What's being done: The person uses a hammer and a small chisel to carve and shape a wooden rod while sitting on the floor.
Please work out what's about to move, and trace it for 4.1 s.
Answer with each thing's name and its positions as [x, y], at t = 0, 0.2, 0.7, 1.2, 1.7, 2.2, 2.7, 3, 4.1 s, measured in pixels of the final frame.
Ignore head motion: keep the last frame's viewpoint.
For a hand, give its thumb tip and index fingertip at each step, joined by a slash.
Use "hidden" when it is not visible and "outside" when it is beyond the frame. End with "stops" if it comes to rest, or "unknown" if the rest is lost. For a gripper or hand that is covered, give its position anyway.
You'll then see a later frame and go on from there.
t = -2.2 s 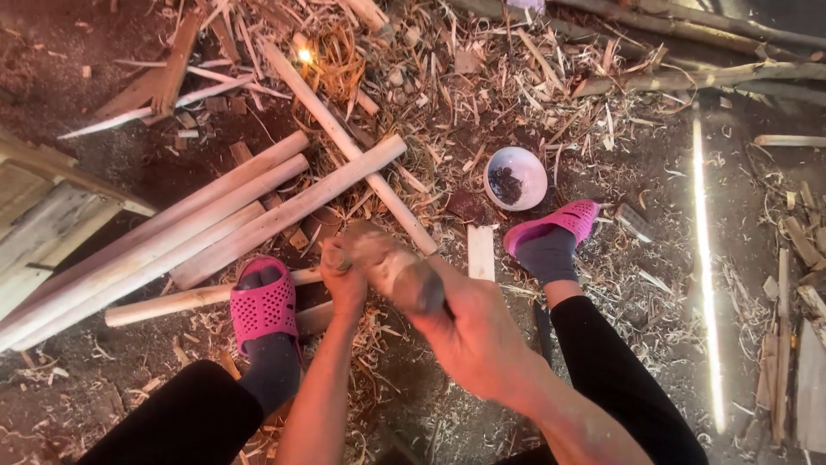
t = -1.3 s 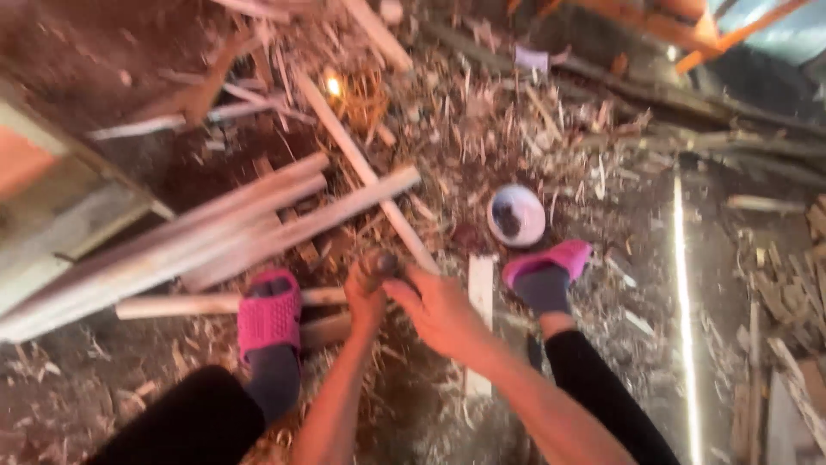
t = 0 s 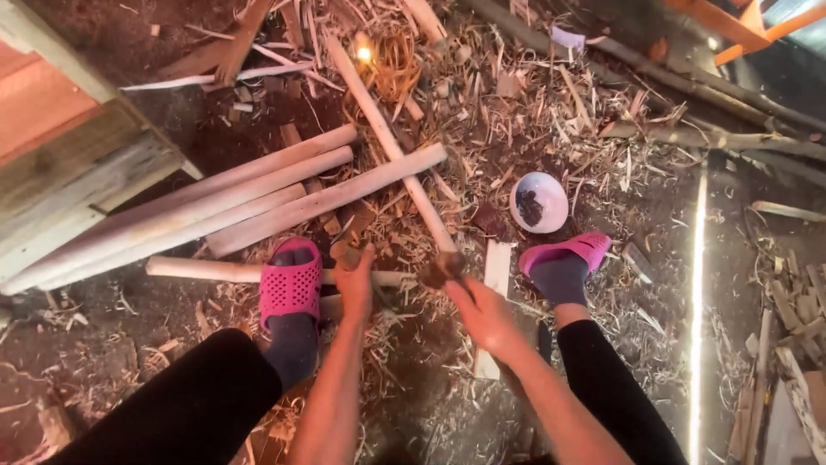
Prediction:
hammer with wooden handle: [443, 270] [470, 287] [473, 313] [457, 333] [415, 351] [403, 355] stops
small wooden-handled chisel: [347, 256] [341, 250] [366, 245] [363, 258] [364, 261] [366, 266] [370, 277] [376, 274] [320, 259]
wooden rod with carved end: [261, 274] [261, 274] [261, 274] [261, 274] [271, 284] [281, 283] stops
left hand: [370, 249]/[362, 249] [365, 237]/[364, 248] [394, 233]/[385, 248] [368, 277]/[367, 265] [374, 283]/[373, 265] [377, 282]/[367, 262] [375, 289]/[366, 276] [382, 287]/[371, 272] [316, 232]/[309, 238]
right hand: [445, 283]/[450, 300] [476, 300]/[472, 323] [471, 328]/[465, 350] [449, 342]/[447, 352] [414, 371]/[420, 369] [418, 359]/[425, 364] [413, 362]/[414, 367] [412, 365]/[412, 366] [402, 376]/[413, 354]

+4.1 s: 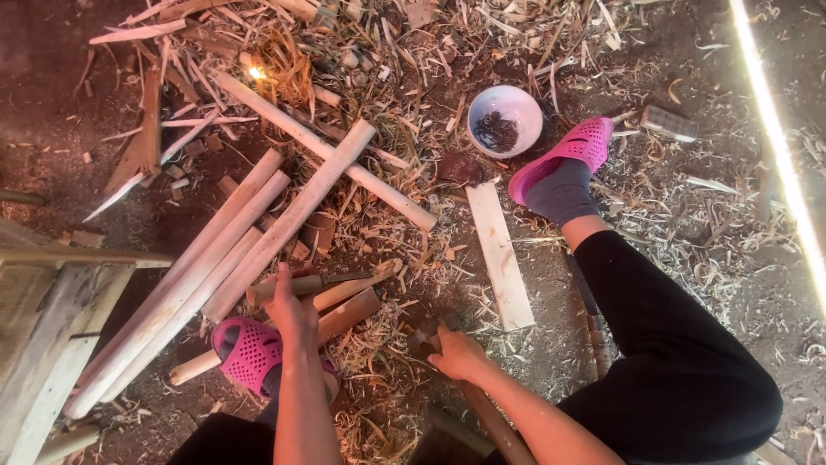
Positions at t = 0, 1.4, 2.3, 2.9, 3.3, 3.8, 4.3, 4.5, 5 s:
hammer with wooden handle: [430, 335] [431, 335] [441, 315] [451, 286] [357, 236] [320, 260] [322, 271] [234, 288] [222, 299]
small wooden-handled chisel: [299, 287] [315, 284] [327, 267] [339, 250] [375, 245] [377, 255] [368, 256] [365, 256] [385, 239]
left hand: [283, 266]/[284, 272] [317, 263]/[314, 274] [350, 248]/[347, 262] [361, 237]/[351, 255] [390, 231]/[381, 247] [402, 235]/[390, 251] [408, 245]/[397, 254] [393, 241]/[373, 263] [405, 232]/[394, 244]
right hand: [435, 358]/[444, 332] [431, 356]/[445, 326] [441, 324]/[437, 322] [450, 307]/[452, 304] [367, 259]/[380, 262] [325, 281]/[357, 271] [323, 291]/[355, 273] [233, 332]/[267, 306] [213, 345]/[258, 318]

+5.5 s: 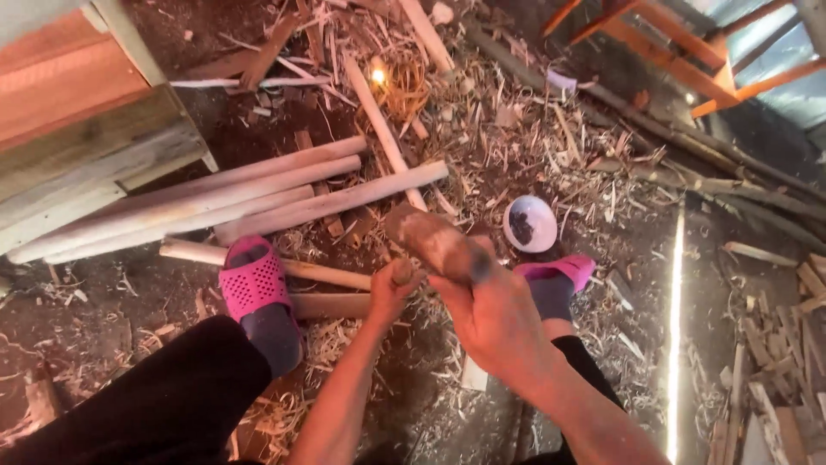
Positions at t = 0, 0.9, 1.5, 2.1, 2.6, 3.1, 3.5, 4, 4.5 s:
hammer with wooden handle: [439, 245] [480, 301] [476, 312] [476, 315] [470, 315] [456, 274] [420, 255] [436, 255] [428, 245]
small wooden-handled chisel: [403, 273] [347, 281] [375, 268] [371, 269] [378, 273] [391, 274] [404, 282] [406, 287] [400, 281]
left hand: [422, 281]/[406, 283] [351, 263]/[349, 269] [397, 259]/[395, 267] [394, 258]/[389, 268] [401, 259]/[393, 270] [411, 266]/[407, 273] [423, 275]/[421, 275] [417, 271]/[416, 269] [415, 271]/[405, 265]
right hand: [416, 277]/[442, 275] [478, 316]/[484, 329] [477, 330]/[476, 342] [477, 334]/[478, 351] [470, 334]/[469, 346] [450, 292]/[455, 305] [424, 274]/[443, 273] [420, 269]/[441, 265] [417, 263]/[437, 260]

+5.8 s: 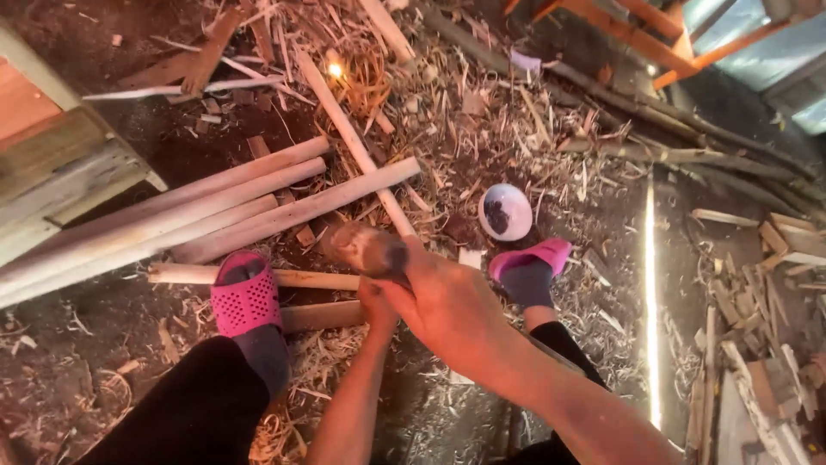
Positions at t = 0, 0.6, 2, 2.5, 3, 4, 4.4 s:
hammer with wooden handle: [369, 251] [464, 335] [425, 399] [420, 396] [425, 331] [417, 178] [370, 185]
small wooden-handled chisel: hidden [350, 260] [354, 300] [344, 246] [340, 263] [362, 262] [371, 265]
left hand: [376, 280]/[386, 286] [373, 268]/[372, 275] [356, 315]/[344, 294] [366, 243]/[361, 253] [363, 244]/[352, 269] [380, 248]/[375, 262] [388, 256]/[382, 268]
right hand: [376, 287]/[400, 269] [461, 358]/[471, 361] [432, 352]/[440, 343] [408, 393]/[412, 407] [419, 339]/[418, 348] [424, 215]/[424, 226] [367, 218]/[390, 231]

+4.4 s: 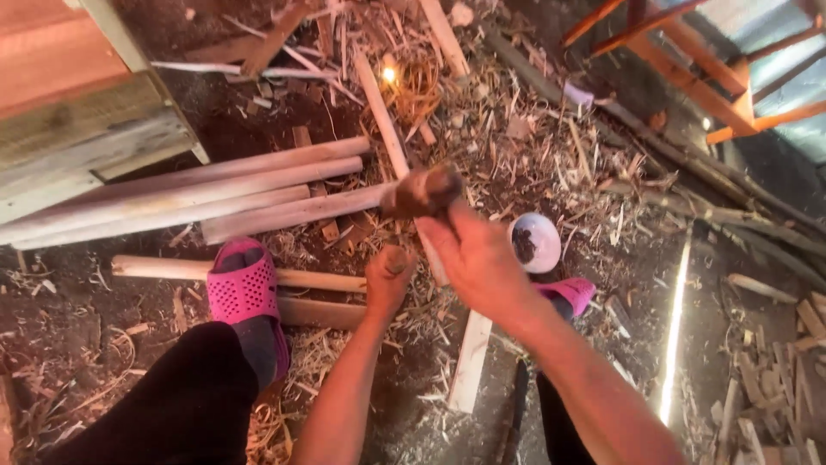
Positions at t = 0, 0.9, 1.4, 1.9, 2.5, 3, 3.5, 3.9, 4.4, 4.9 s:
hammer with wooden handle: [423, 192] [409, 190] [381, 218] [390, 205] [377, 242] [395, 257] [468, 285] [471, 312] [442, 384] [435, 388]
small wooden-handled chisel: [394, 262] [392, 267] [395, 270] [396, 265] hidden hidden [393, 256] [394, 256] [384, 278] [371, 282]
left hand: [412, 257]/[404, 267] [411, 266]/[404, 269] [418, 269]/[411, 272] [418, 264]/[408, 270] [423, 274]/[412, 262] [425, 284]/[415, 268] [418, 251]/[413, 267] [423, 249]/[411, 258] [387, 295]/[382, 292] [378, 299]/[375, 286]
right hand: [411, 222]/[429, 238] [395, 225]/[423, 225] [388, 249]/[414, 241] [387, 244]/[415, 239] [388, 255]/[406, 243] [409, 279]/[427, 273] [464, 305]/[474, 317] [468, 332]/[474, 344] [433, 399]/[433, 412] [421, 397]/[419, 408]

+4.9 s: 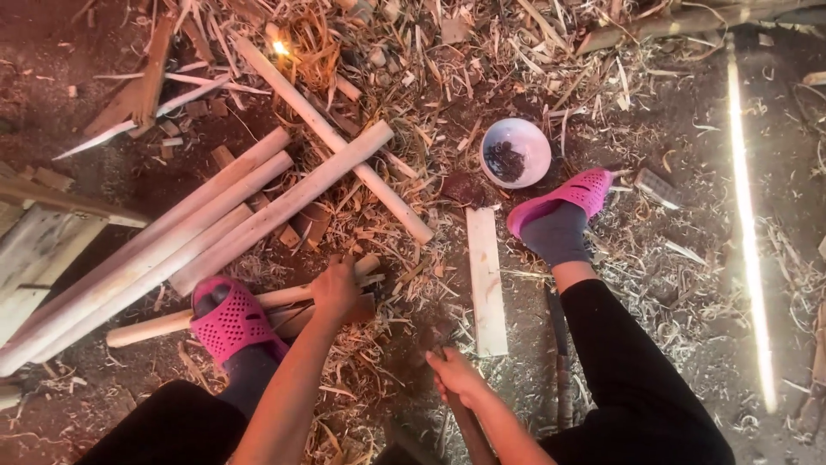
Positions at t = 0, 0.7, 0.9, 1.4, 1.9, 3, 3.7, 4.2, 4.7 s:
hammer with wooden handle: [435, 344] [431, 338] [430, 336] [329, 220] [264, 248] [285, 287] [340, 272] [266, 305] [257, 297]
small wooden-handled chisel: [342, 265] [304, 246] [307, 243] [345, 247] hidden [336, 282] [342, 281] [349, 291] hidden
wooden rod with carved end: [262, 301] [239, 301] stops
left hand: [354, 278]/[348, 266] [324, 228]/[328, 245] [328, 228]/[333, 245] [360, 233]/[355, 248] [365, 247]/[364, 246] [353, 276]/[347, 280] [365, 263]/[351, 276] [372, 269]/[360, 277] [363, 281]/[360, 285]
right hand: [430, 354]/[432, 364] [429, 348]/[435, 360] [429, 346]/[435, 360] [333, 252]/[345, 258] [272, 286]/[309, 268] [294, 312]/[319, 287] [339, 297]/[355, 278] [261, 335]/[293, 323] [260, 334]/[297, 312]

